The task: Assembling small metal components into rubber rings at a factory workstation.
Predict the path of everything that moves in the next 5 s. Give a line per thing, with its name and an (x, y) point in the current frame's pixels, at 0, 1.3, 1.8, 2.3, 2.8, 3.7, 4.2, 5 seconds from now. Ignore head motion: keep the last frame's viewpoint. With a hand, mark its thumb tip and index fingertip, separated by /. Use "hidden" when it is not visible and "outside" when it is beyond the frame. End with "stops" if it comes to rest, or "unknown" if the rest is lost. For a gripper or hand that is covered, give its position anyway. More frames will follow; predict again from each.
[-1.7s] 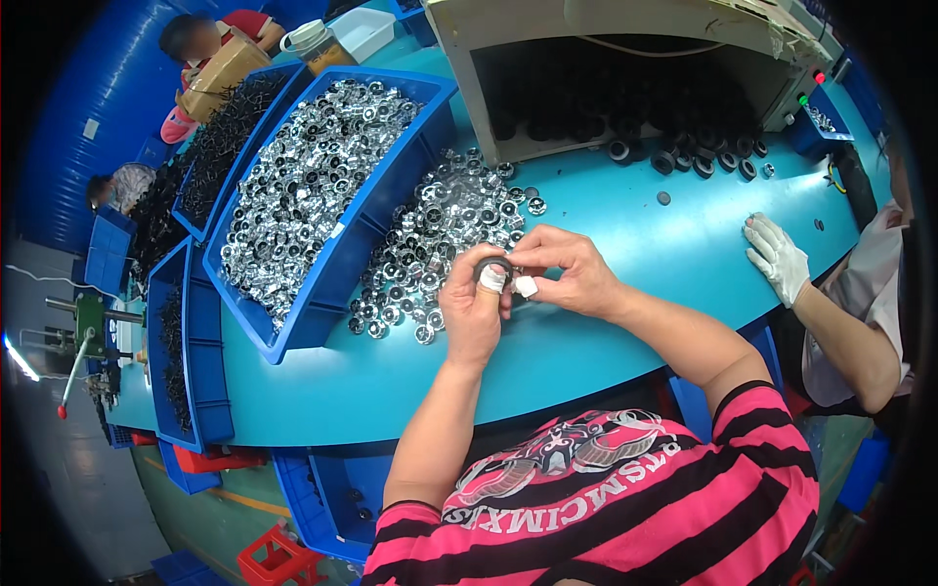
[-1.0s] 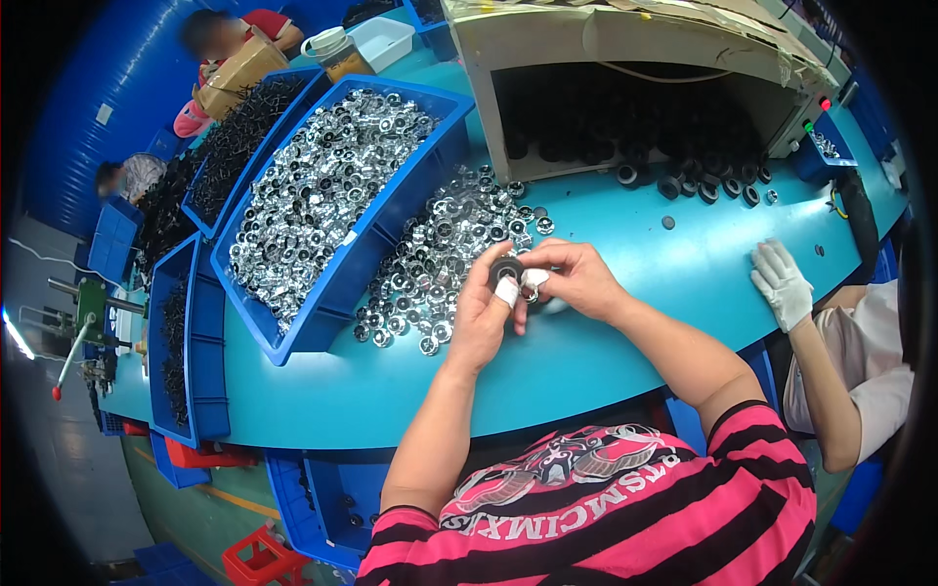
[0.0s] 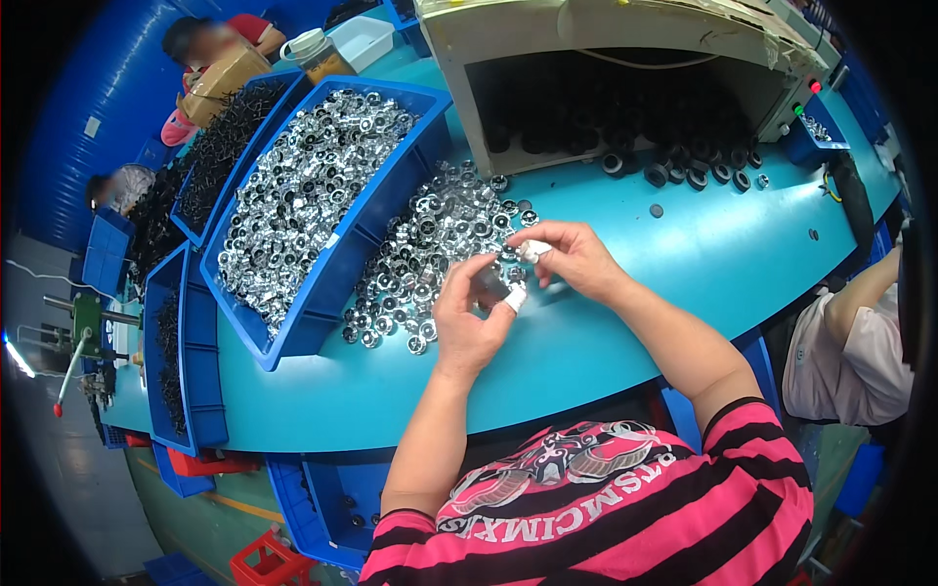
black rubber ring with metal hub: (491, 284) (417, 391) hidden hidden hidden hidden hidden hidden
black rubber ring: hidden (557, 187) (492, 268) (494, 264) (472, 272) (471, 264) (480, 265) (486, 265)
chrome metal hub: hidden hidden hidden (536, 229) (523, 245) (521, 246) (525, 248) (522, 258)
left hand: (516, 296)/(496, 258) (418, 392)/(398, 359) (474, 263)/(491, 230) (503, 285)/(494, 240) (440, 263)/(471, 265) (439, 264)/(461, 236) (448, 270)/(464, 239) (463, 270)/(479, 257)
right hand: (526, 254)/(509, 245) (562, 211)/(564, 175) (550, 229)/(537, 197) (540, 243)/(527, 222) (526, 257)/(522, 236) (528, 258)/(519, 238) (531, 261)/(519, 240) (529, 278)/(517, 245)

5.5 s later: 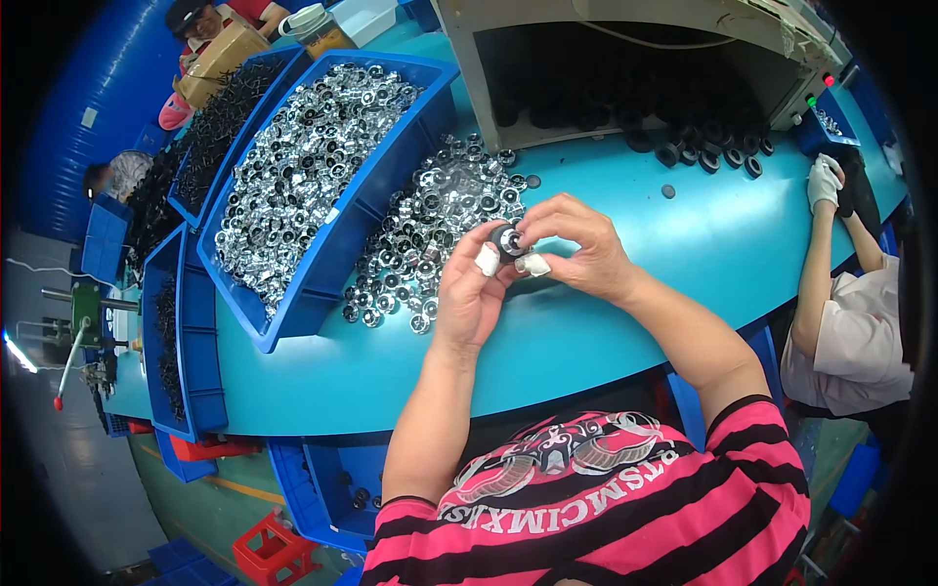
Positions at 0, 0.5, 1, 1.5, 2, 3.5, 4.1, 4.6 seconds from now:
black rubber ring: (506, 243) (494, 243) (501, 253) (505, 245) (499, 249) (524, 244) (512, 236) (525, 245)
chrome metal hub: (511, 240) (496, 246) (501, 256) (505, 248) (500, 252) hidden (513, 237) (526, 245)
left hand: (489, 251)/(500, 223) (500, 248)/(497, 222) (507, 253)/(504, 229) (509, 244)/(509, 223) (506, 245)/(504, 228) (529, 257)/(515, 215) (523, 253)/(506, 210) (526, 264)/(522, 217)
right hand: (530, 260)/(528, 243) (532, 255)/(527, 225) (525, 267)/(510, 238) (520, 259)/(515, 238) (515, 269)/(511, 244) (533, 249)/(520, 236) (532, 240)/(517, 231) (534, 245)/(521, 237)

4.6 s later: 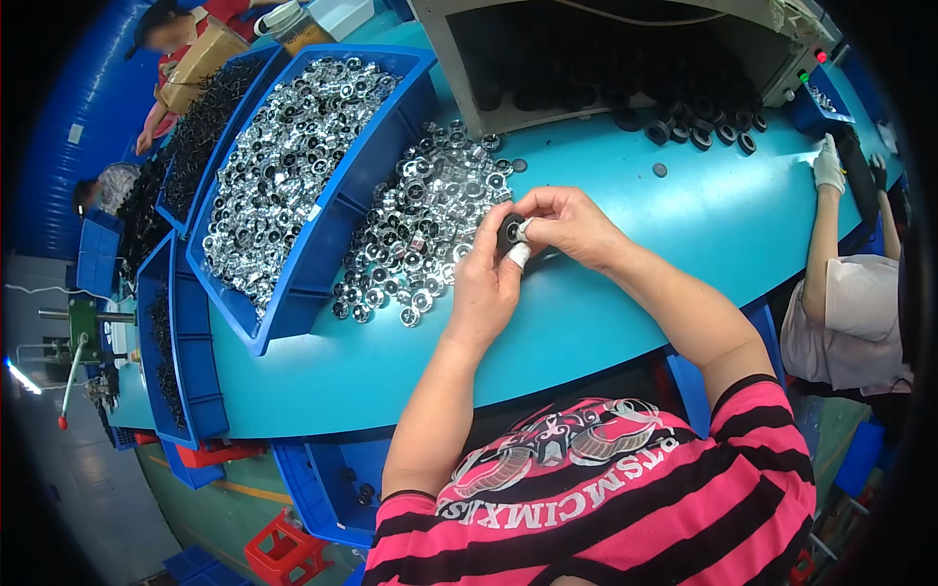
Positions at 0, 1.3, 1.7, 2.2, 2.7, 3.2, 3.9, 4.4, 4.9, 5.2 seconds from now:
left hand: (516, 251)/(508, 203) (527, 261)/(519, 208) (524, 254)/(510, 206) (525, 259)/(520, 213) (529, 260)/(516, 210) (524, 266)/(503, 220) (382, 424)/(363, 403) (515, 230)/(504, 196) (507, 262)/(520, 232) (510, 249)/(510, 217)
right hand: (523, 231)/(509, 223) (519, 241)/(521, 237) (528, 214)/(512, 218) (527, 236)/(518, 231) (524, 234)/(519, 232) (556, 153)/(545, 171) (536, 226)/(521, 201) (533, 230)/(520, 199) (520, 115)/(515, 88) (505, 100)/(510, 83)

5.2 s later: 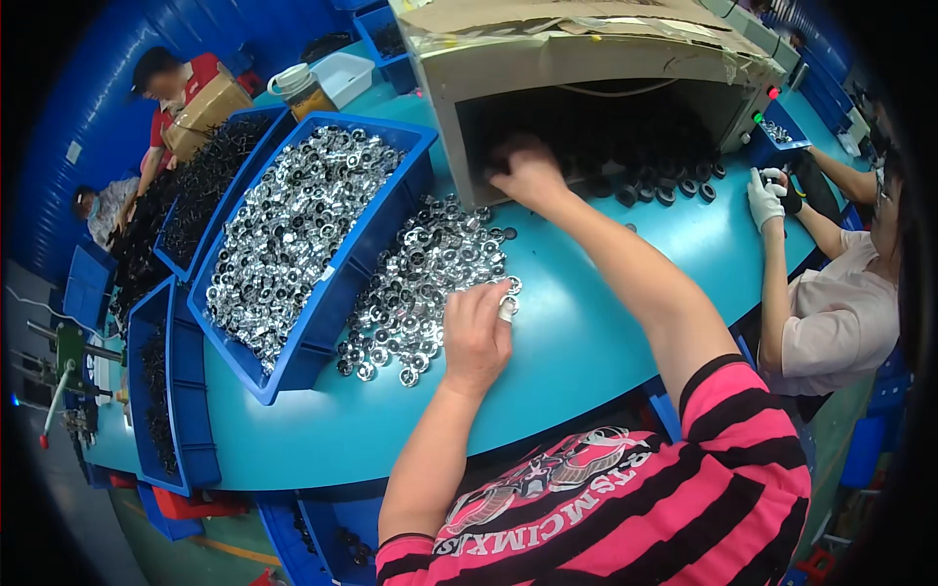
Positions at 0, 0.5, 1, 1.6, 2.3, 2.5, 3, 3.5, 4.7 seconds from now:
black rubber ring: (498, 166) (490, 296) (486, 296) (491, 303) (494, 303) (482, 299) (479, 304) (487, 300) (468, 301)
chrome metal hub: hidden hidden (516, 283) (507, 297) (499, 305) (486, 302) (480, 308) (487, 304) hidden
left hand: (501, 310)/(501, 282) (514, 312)/(488, 276) (506, 310)/(483, 273) (511, 316)/(494, 278) (505, 311)/(496, 273) (495, 300)/(489, 275) (484, 302)/(484, 283) (493, 298)/(492, 277) (466, 298)/(467, 282)
right hand: (491, 176)/(495, 160) (515, 280)/(504, 276) (521, 295)/(508, 276) (516, 311)/(502, 290) (510, 312)/(496, 287) (504, 316)/(489, 283) (496, 316)/(488, 293) (500, 310)/(491, 291) (487, 315)/(474, 292)

